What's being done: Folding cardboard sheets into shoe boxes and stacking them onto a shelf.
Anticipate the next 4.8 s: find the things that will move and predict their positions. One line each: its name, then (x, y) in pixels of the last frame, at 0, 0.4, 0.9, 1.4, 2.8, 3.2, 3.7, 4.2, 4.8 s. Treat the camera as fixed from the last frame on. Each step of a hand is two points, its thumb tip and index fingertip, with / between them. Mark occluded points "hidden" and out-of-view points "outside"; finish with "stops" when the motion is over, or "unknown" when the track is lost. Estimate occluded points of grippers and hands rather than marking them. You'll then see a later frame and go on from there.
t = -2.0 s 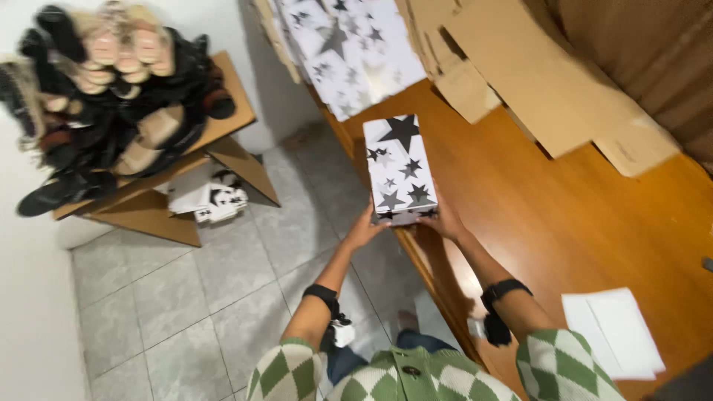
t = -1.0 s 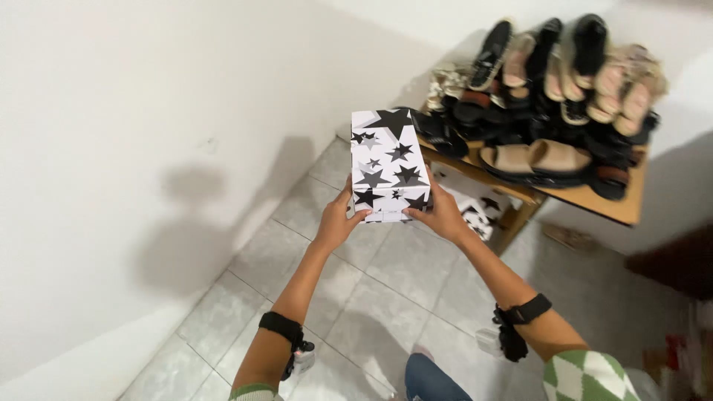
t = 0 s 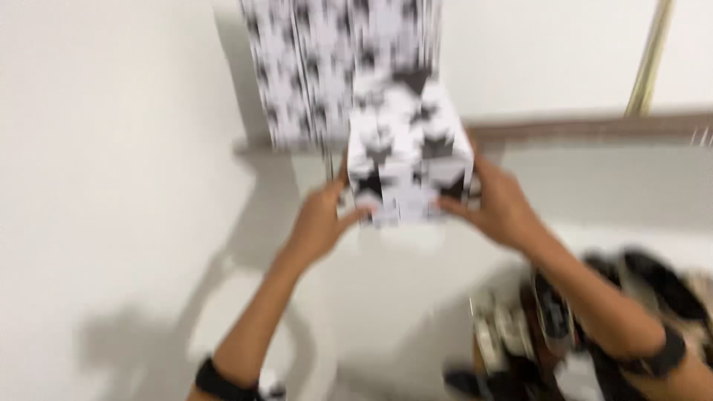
white shoe box with black stars: (408, 147) (412, 41) outside outside outside hidden hidden hidden hidden
left hand: (370, 212)/(349, 167) (367, 118)/(350, 60) (342, 45)/outside outside (354, 43)/outside (406, 144)/(400, 109) (510, 350)/(527, 334) outside outside
right hand: (440, 207)/(453, 151) (436, 125)/(482, 31) (399, 43)/outside outside (414, 28)/outside (489, 175)/(484, 131) outside outside outside

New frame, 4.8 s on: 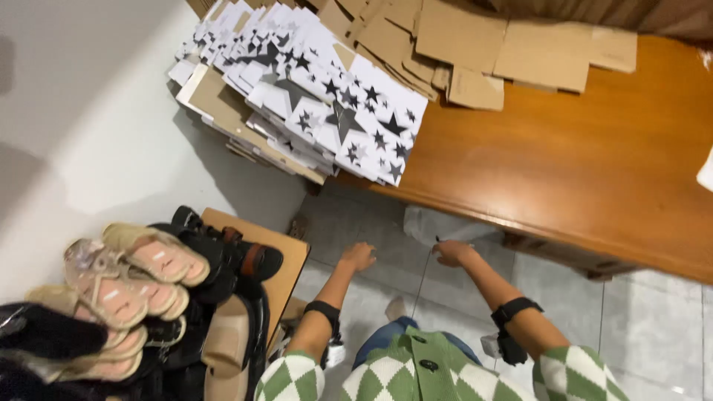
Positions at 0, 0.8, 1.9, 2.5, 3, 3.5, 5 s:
star-patterned foldable cardboard shoe box: (354, 120) (354, 120) (354, 86) (456, 121) (609, 86) (618, 82) (586, 84)
left hand: (373, 261)/(371, 251) (359, 211)/(352, 194) (362, 190)/(352, 171) (419, 154)/(381, 139) (501, 119)/(466, 103) (497, 123)/(476, 101) (500, 122)/(488, 112)
right hand: (440, 261)/(432, 252) (379, 176)/(380, 145) (423, 149)/(417, 142) (534, 161)/(524, 154) (683, 107)/(670, 102) (698, 88)/(689, 77) (615, 110)/(619, 81)

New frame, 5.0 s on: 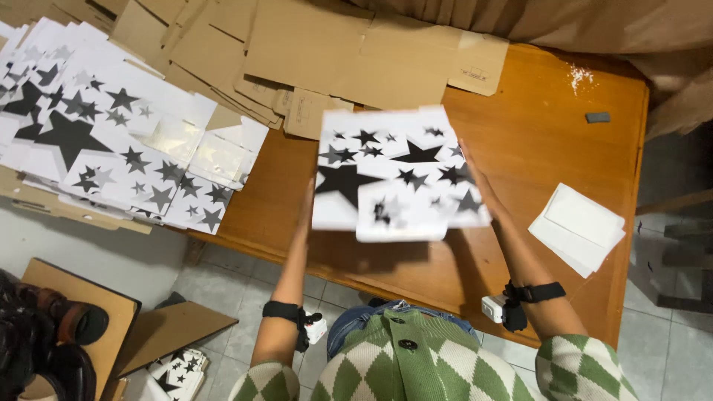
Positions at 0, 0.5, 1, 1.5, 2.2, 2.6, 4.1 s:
star-patterned foldable cardboard shoe box: (394, 176) (387, 206) (386, 181) (384, 194) (390, 235) (379, 151) (376, 186)
left hand: (330, 194)/(324, 177) (308, 184)/(317, 177) (320, 173)/(325, 156) (310, 176)/(305, 162) (328, 199)/(331, 200) (302, 164)/(300, 159) (307, 206)/(311, 215)
right hand: (451, 186)/(452, 156) (454, 217)/(447, 168) (447, 178)/(451, 157) (464, 163)/(457, 150) (438, 203)/(442, 175) (457, 146)/(456, 122) (456, 179)/(455, 169)

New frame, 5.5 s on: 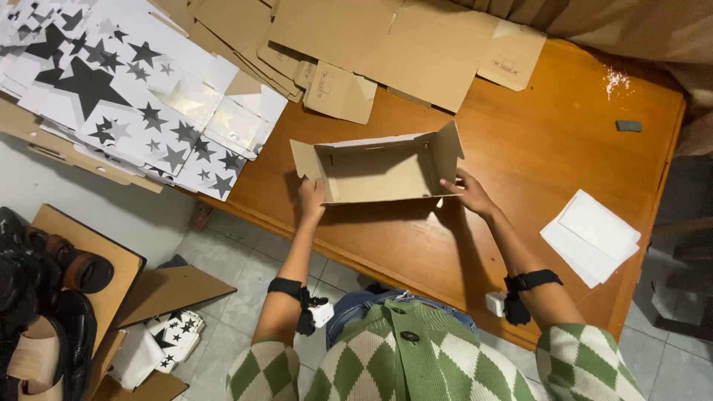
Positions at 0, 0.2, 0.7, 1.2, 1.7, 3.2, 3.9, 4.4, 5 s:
star-patterned foldable cardboard shoe box: (381, 169) (382, 166) (380, 167) (382, 171) (400, 167) (389, 169) stops
left hand: (319, 179)/(319, 181) (324, 173)/(322, 173) (325, 175)/(324, 176) (325, 171)/(326, 169) (340, 183)/(345, 154) (384, 189)/(380, 162) (394, 199)/(383, 177) (372, 172)/(350, 143) (365, 175)/(351, 135)
right hand: (443, 182)/(444, 172) (467, 161)/(479, 145) (404, 190)/(413, 184) (407, 179)/(410, 165) (412, 189)/(413, 168) (442, 149)/(438, 146) (435, 177)/(419, 169) (439, 153)/(442, 125) (416, 171)/(430, 123)

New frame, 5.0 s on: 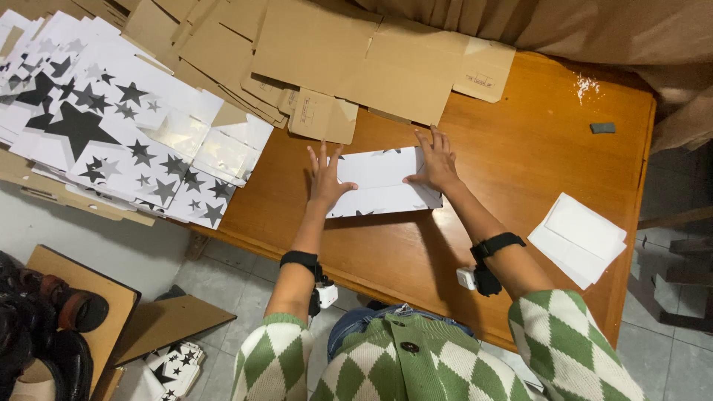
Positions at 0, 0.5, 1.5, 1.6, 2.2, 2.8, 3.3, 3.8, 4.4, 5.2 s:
star-patterned foldable cardboard shoe box: (382, 183) (384, 182) (383, 186) (387, 187) (388, 229) (385, 243) (385, 218) (387, 207) stops
left hand: (357, 187)/(341, 149) (360, 186)/(345, 152) (341, 194)/(324, 173) (343, 200)/(324, 175) (348, 264)/(336, 251) (342, 231)/(343, 210) (343, 199)/(346, 187) (371, 236)/(373, 186) (360, 236)/(376, 185) (353, 256)/(338, 217)
right hand: (407, 180)/(417, 133) (406, 182)/(411, 145) (435, 191)/(448, 158) (437, 195)/(448, 160) (437, 264)/(448, 243) (428, 239)/(424, 212) (420, 192)/(410, 179) (407, 220)/(390, 212) (407, 225)/(394, 219) (432, 245)/(429, 222)

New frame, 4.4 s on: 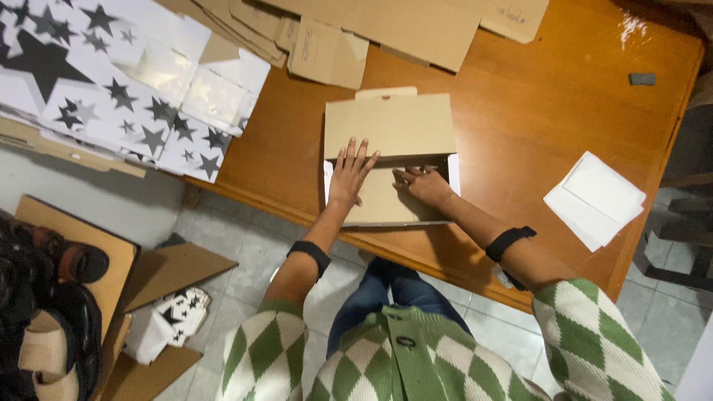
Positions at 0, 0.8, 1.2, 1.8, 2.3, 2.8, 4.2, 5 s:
star-patterned foldable cardboard shoe box: (391, 173) (394, 177) (388, 163) (386, 152) (388, 163) (384, 171) (386, 160) (386, 156)
left hand: (358, 203)/(377, 149) (353, 226)/(336, 185) (346, 202)/(331, 166) (343, 194)/(329, 161) (331, 192)/(317, 191) (353, 200)/(330, 166) (353, 190)/(337, 179) (358, 188)/(352, 169)
right hand: (409, 191)/(395, 185) (436, 215)/(434, 191) (428, 194)/(431, 165) (475, 90)/(454, 93) (439, 179)/(442, 160) (422, 209)/(426, 176) (412, 189)/(425, 175) (414, 192)/(422, 177)

